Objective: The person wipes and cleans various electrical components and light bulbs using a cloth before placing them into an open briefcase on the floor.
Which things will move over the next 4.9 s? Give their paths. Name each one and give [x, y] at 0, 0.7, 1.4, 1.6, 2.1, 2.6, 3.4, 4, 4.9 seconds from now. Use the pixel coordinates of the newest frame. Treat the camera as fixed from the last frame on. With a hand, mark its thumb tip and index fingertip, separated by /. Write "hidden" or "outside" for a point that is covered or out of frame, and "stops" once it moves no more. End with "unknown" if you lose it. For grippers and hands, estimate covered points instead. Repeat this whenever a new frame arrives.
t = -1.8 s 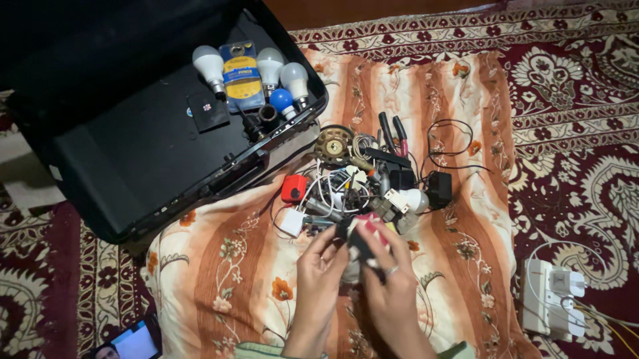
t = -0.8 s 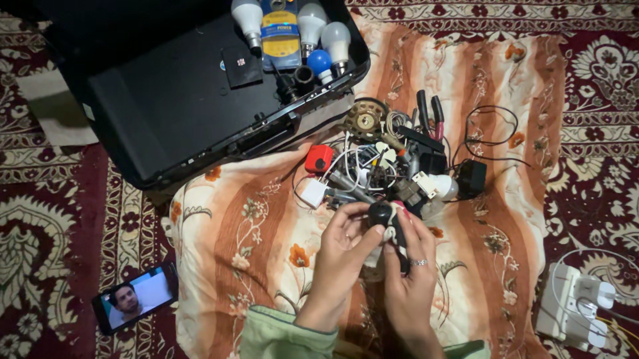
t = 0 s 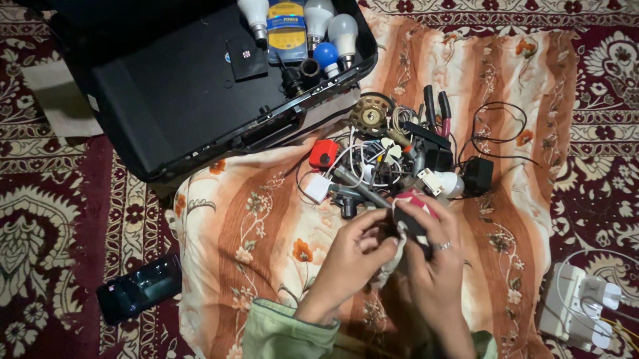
black bulb holder with metal collar: [386, 227] [377, 203] [395, 207] [393, 205] [403, 217] [384, 237] [382, 214] [375, 207] [385, 206]
left hand: [395, 245]/[399, 215] [381, 222]/[375, 199] [390, 222]/[384, 190] [398, 227]/[395, 200] [402, 232]/[406, 207] [395, 243]/[392, 213] [390, 230]/[387, 206] [373, 214]/[380, 199] [385, 224]/[383, 201]
right hand: [414, 240]/[406, 205] [392, 237]/[401, 197] [407, 233]/[412, 206] [406, 239]/[417, 205] [429, 229]/[426, 206] [411, 221]/[398, 203] [400, 245]/[404, 212] [402, 253]/[409, 223] [382, 250]/[402, 217]

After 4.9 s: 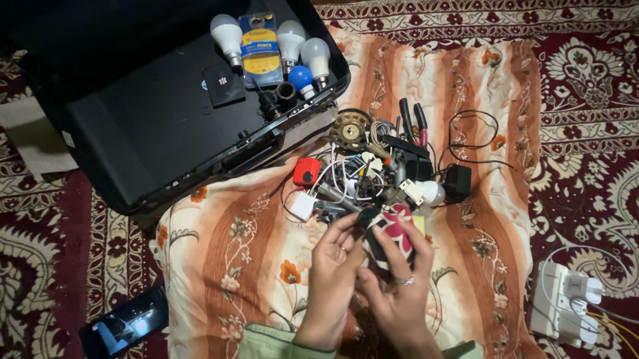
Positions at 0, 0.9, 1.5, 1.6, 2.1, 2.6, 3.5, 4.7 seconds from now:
red, black and cream patterned cloth: [390, 235] [423, 220] [383, 230] [388, 227] [402, 226] [396, 229] [381, 229] [406, 272]
black bulb holder with metal collar: [365, 219] [371, 240] [362, 227] [371, 234] [388, 250] [376, 238] [363, 241] [368, 228]
left hand: [367, 238]/[364, 215] [371, 248]/[368, 224] [370, 239]/[365, 215] [370, 242]/[370, 217] [374, 240]/[380, 220] [387, 252]/[379, 216] [376, 251]/[365, 220] [367, 238]/[359, 212]
right hand: [366, 264]/[382, 230] [421, 230]/[427, 200] [386, 252]/[378, 227] [395, 244]/[387, 220] [411, 247]/[404, 224] [399, 250]/[391, 228] [393, 240]/[383, 222] [416, 236]/[407, 227]

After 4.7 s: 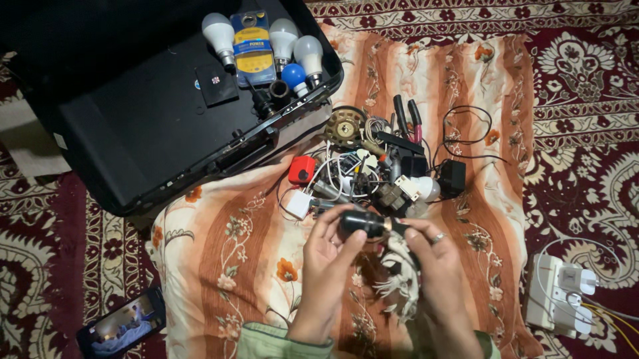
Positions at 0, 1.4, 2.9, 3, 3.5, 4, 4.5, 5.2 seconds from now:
red, black and cream patterned cloth: [401, 267] [400, 230] [369, 218] [371, 217] [366, 210] [376, 215] [419, 227] [461, 234]
black bulb holder with metal collar: [362, 224] [376, 234] [274, 103] [268, 100] [247, 107] [236, 103] [251, 108] [251, 108]
left hand: [362, 234]/[353, 209] [371, 250]/[374, 229] [272, 108]/[258, 102] [264, 101]/[246, 93] [248, 96]/[227, 92] [240, 82]/[227, 80] [341, 150]/[338, 142] [385, 217]/[386, 213]
right hand: [410, 231]/[401, 222] [402, 228]/[406, 205] [378, 218]/[377, 200] [372, 211]/[371, 195] [360, 211]/[359, 197] [383, 214]/[383, 199] [432, 216]/[431, 202] [482, 220]/[479, 206]

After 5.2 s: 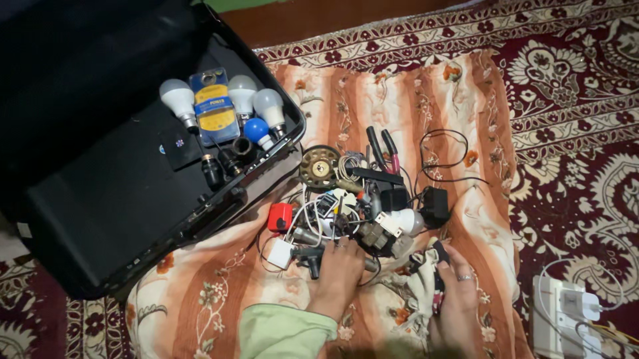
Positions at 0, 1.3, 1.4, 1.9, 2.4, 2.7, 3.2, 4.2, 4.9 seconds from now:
red, black and cream patterned cloth: [425, 279] [309, 278] [301, 285] [315, 289] [334, 297] [322, 293] [338, 298] [347, 254] [343, 274]
grey-beige bulb socket adapter: hidden hidden hidden [311, 263] [323, 278] [317, 276] [333, 278] [347, 229] [327, 261]
left hand: [355, 261]/[356, 256] [301, 274]/[327, 256] [290, 278]/[319, 258] [300, 294]/[301, 260] [308, 298]/[315, 273] [311, 301]/[313, 273] [300, 291]/[315, 270] [325, 251]/[324, 231] [303, 284]/[311, 262]
right hand: [444, 263]/[442, 247] [313, 305]/[311, 279] [295, 306]/[293, 281] [318, 308]/[316, 285] [346, 281]/[335, 266] [326, 312]/[326, 290] [351, 285]/[340, 270] [356, 258]/[356, 240] [336, 274]/[339, 261]

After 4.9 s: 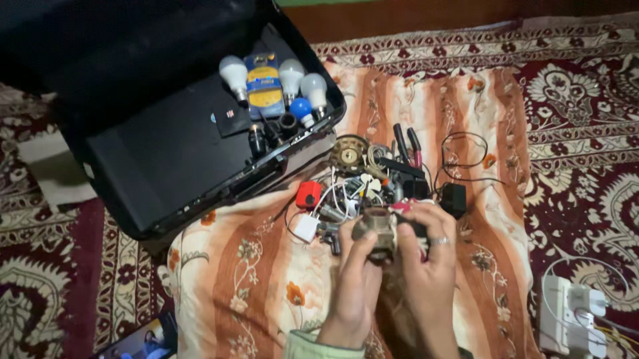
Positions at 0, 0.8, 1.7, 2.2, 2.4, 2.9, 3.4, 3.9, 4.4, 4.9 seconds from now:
red, black and cream patterned cloth: [407, 229] [405, 234] [401, 237] [412, 235] [399, 238] [416, 242] [388, 236] [418, 247] [403, 238] [392, 234]
grey-beige bulb socket adapter: [375, 232] [373, 230] [370, 229] [384, 241] [365, 233] [368, 244] [365, 236] [374, 233] [377, 236] [364, 231]
left hand: [368, 237]/[373, 221] [364, 240]/[370, 229] [352, 231]/[363, 214] [362, 238]/[388, 225] [357, 237]/[372, 227] [336, 239]/[374, 226] [349, 239]/[372, 221] [357, 230]/[375, 215] [352, 226]/[381, 218] [356, 239]/[371, 221]
right hand: [402, 229]/[404, 218] [401, 234]/[403, 225] [390, 245]/[397, 231] [412, 239]/[411, 229] [385, 252]/[391, 238] [420, 235]/[418, 226] [391, 241]/[390, 226] [439, 229]/[429, 215] [410, 226]/[400, 210] [391, 241]/[388, 220]

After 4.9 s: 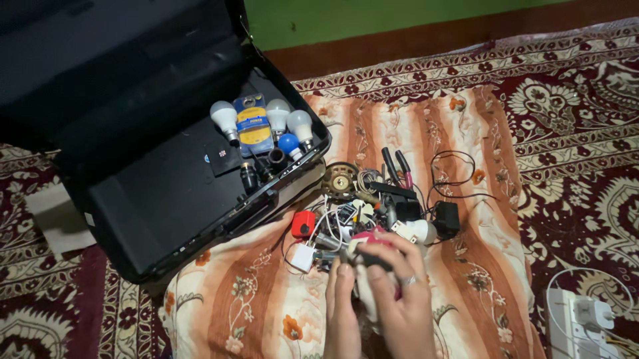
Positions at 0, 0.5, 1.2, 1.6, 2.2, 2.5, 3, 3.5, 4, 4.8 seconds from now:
red, black and cream patterned cloth: [371, 263] [369, 262] [372, 262] [377, 267] [375, 267] [380, 264] [379, 262] [370, 260] [399, 273] [376, 275]
grey-beige bulb socket adapter: [349, 259] hidden hidden [356, 276] [360, 272] [361, 264] [359, 261] [345, 256] [351, 264] [350, 259]
left hand: [341, 268]/[356, 249] [339, 274]/[346, 246] [330, 263]/[349, 249] [334, 274]/[351, 255] [336, 265]/[355, 250] [340, 261]/[359, 245] [340, 260]/[352, 240] [346, 266]/[349, 244] [320, 262]/[350, 243] [350, 269]/[344, 232]
right hand: [372, 271]/[367, 250] [368, 282]/[371, 251] [361, 280]/[358, 257] [377, 278]/[372, 256] [380, 263]/[369, 250] [381, 268]/[374, 248] [385, 258]/[375, 240] [366, 280]/[361, 256] [409, 255]/[400, 241] [371, 272]/[379, 245]

